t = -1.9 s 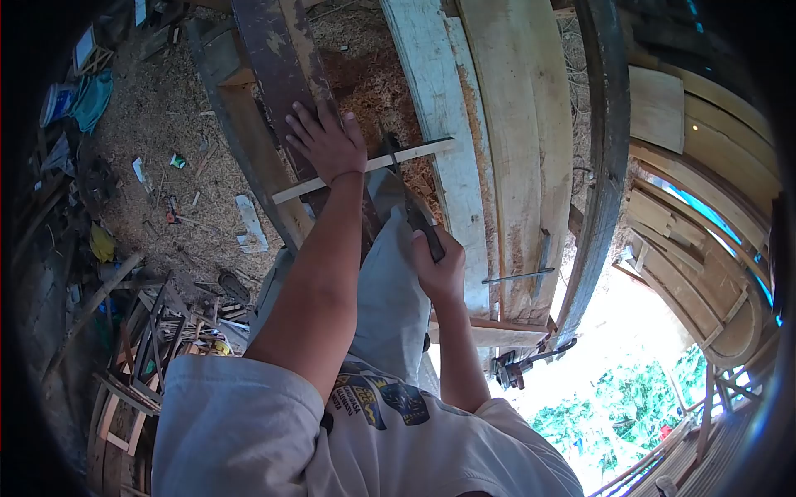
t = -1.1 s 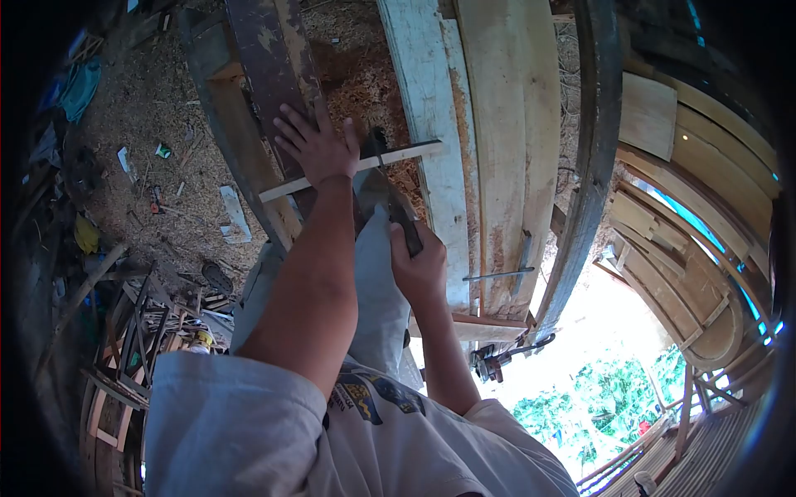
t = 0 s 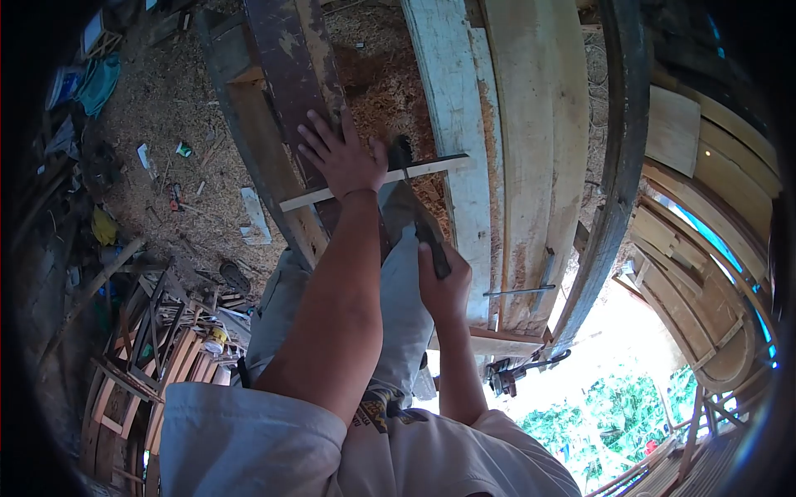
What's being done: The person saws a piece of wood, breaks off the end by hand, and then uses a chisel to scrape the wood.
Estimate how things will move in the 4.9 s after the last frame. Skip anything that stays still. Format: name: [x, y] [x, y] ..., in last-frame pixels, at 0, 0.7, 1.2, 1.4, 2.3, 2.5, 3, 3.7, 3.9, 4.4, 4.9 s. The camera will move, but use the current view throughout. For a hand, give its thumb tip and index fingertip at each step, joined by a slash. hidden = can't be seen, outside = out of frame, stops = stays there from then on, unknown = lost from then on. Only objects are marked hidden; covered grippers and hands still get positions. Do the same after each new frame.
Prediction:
right hand: [423, 241]/[430, 259] [419, 238]/[424, 252] [423, 259]/[430, 277] [420, 235]/[429, 250] [422, 226]/[426, 227] [412, 221]/[417, 227] [419, 237]/[420, 232] [417, 232]/[421, 248] [416, 231]/[420, 247] [401, 234]/[403, 249] [400, 232]/[402, 242]

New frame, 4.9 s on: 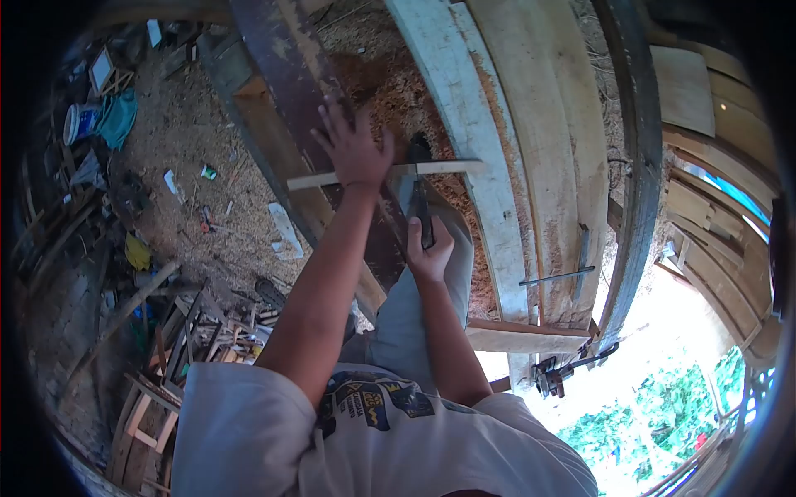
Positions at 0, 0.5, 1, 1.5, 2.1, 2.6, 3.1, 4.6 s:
hand saw with dark handle: [418, 186] [415, 167] [415, 168] [414, 173] [417, 196] [412, 190] [419, 212] [408, 194]
thin wooden strip: [387, 171] [379, 156] [382, 159] [383, 165] [383, 164] [384, 162] hidden [380, 167]
left hand: [384, 121]/[361, 100] [367, 108]/[335, 90] [360, 109]/[320, 96] [358, 106]/[314, 101] [359, 109]/[318, 103] [361, 110]/[321, 103] unknown
right hand: [412, 212]/[417, 224] [415, 195]/[423, 207] [420, 199]/[424, 208] [417, 202]/[426, 216] [425, 233]/[425, 245] [420, 230]/[422, 246] [421, 243]/[425, 261] [407, 216]/[410, 232]

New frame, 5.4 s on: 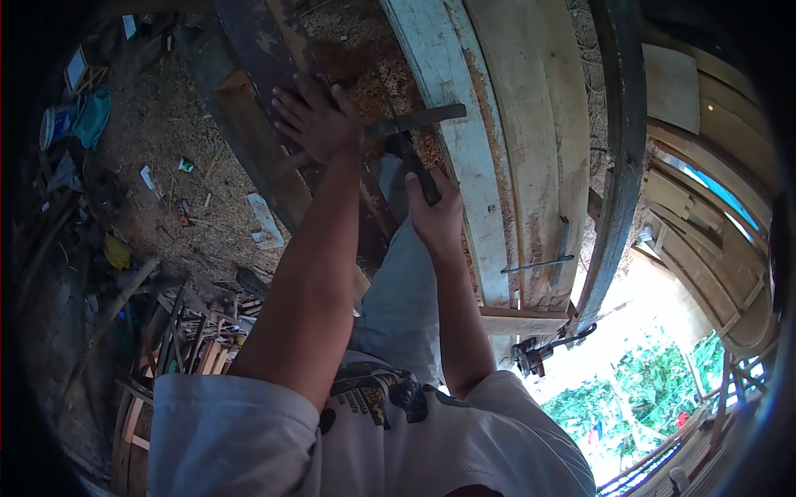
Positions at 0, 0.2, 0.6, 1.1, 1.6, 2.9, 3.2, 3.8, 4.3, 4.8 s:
hand saw with dark handle: [402, 139] [403, 136] [409, 154] [405, 144] [409, 160] [415, 181] [415, 177] [411, 165] [408, 183] [410, 171]
right hand: [409, 173]/[415, 187] [417, 169]/[422, 186] [421, 189]/[430, 210] [413, 179]/[422, 198] [419, 195]/[424, 213] [422, 209]/[425, 224] [424, 204]/[424, 217] [417, 189]/[417, 199] [417, 216]/[414, 230] [414, 203]/[416, 220]

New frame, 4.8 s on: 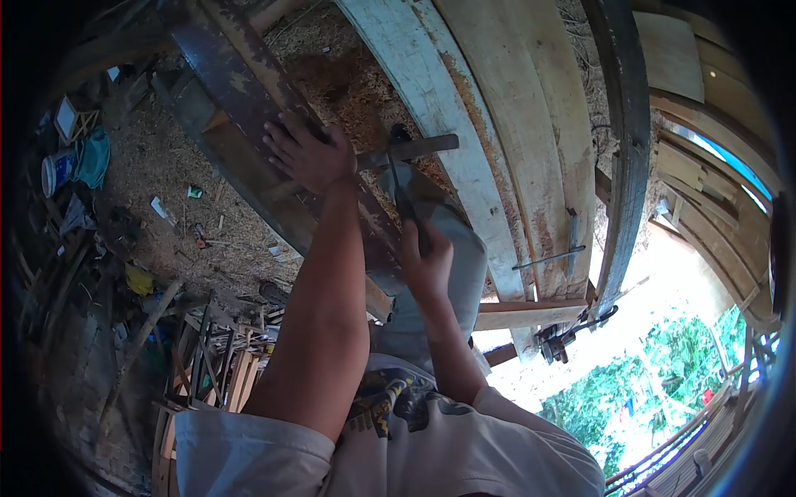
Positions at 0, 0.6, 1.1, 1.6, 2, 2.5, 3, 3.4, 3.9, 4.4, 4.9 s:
hand saw with dark handle: [399, 195] [394, 175] [394, 181] [392, 180] [459, 110] [462, 70] stops
thin wooden strip: [364, 162] [364, 162] [361, 171] [361, 171] [362, 173] [361, 172] [309, 198] [290, 235] [297, 263] [297, 251] [283, 256]
left hand: [325, 125]/[281, 110] [323, 122]/[280, 106] [337, 123]/[291, 101] [337, 126]/[292, 105] [336, 123]/[293, 103] [336, 125]/[293, 104] [322, 204]/[297, 174] [292, 239]/[275, 235] [299, 264]/[282, 265] [291, 258]/[276, 255] [278, 265]/[265, 261]
right hand: [407, 227]/[412, 241] [402, 201]/[403, 210] [402, 209]/[403, 222] [395, 226]/[395, 235] [437, 168]/[458, 169] [412, 163]/[417, 138] [371, 193]/[371, 171] [347, 224]/[349, 207] [351, 253]/[351, 233] [344, 234]/[341, 222] [344, 242]/[342, 221]

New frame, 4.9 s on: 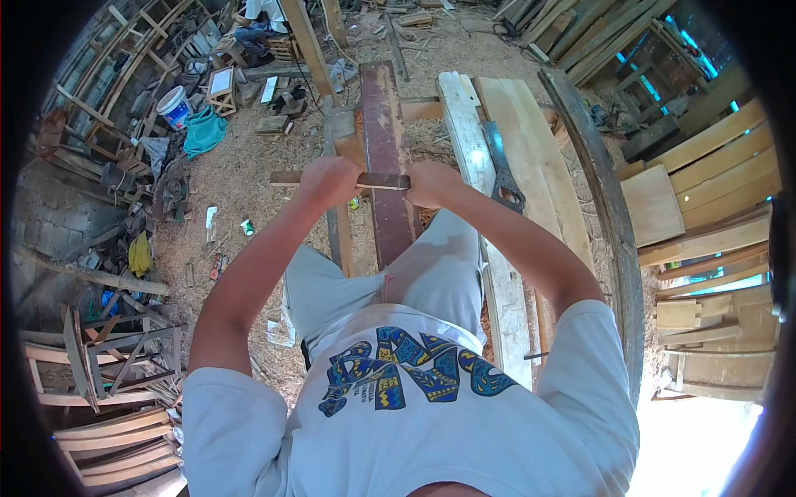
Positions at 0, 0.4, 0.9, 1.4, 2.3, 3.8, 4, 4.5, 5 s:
hand saw with dark handle: [501, 168] [501, 168] [501, 165] [503, 177] [458, 201] [465, 221] [467, 221] [467, 210] [463, 193]
thin wooden strip: [366, 180] [387, 193] [417, 192] [409, 192] [404, 196] [420, 194] stops
left hand: [356, 185]/[350, 177] [376, 197]/[373, 187] [416, 202]/[407, 189] [414, 197]/[407, 187] [407, 200]/[410, 186] [421, 160]/[406, 145] [420, 159]/[400, 143] [420, 161]/[406, 139] [416, 156]/[391, 142]
right hand: [413, 191]/[416, 184] [428, 206]/[434, 192] [503, 203]/[506, 189] [497, 218]/[501, 197] [464, 233]/[466, 231] [473, 237]/[476, 247] [478, 233]/[481, 244] [481, 214]/[492, 203] [479, 190]/[477, 182]

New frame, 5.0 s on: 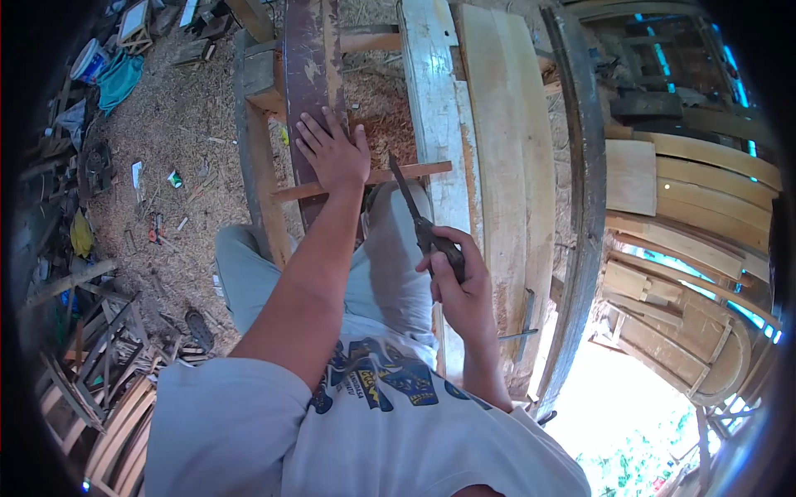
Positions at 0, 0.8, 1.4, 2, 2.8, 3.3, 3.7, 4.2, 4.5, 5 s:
hand saw with dark handle: [417, 216] [416, 166] [418, 179] [418, 170] [409, 168] [406, 171] [405, 167] [408, 185] stops
right hand: [437, 254]/[438, 232] [434, 197]/[430, 186] [426, 205]/[423, 198] [427, 194]/[424, 187] [420, 200]/[424, 182] [416, 194]/[420, 179] [414, 193]/[419, 178] [418, 209]/[422, 193] [419, 215]/[422, 198] [418, 217]/[421, 198]

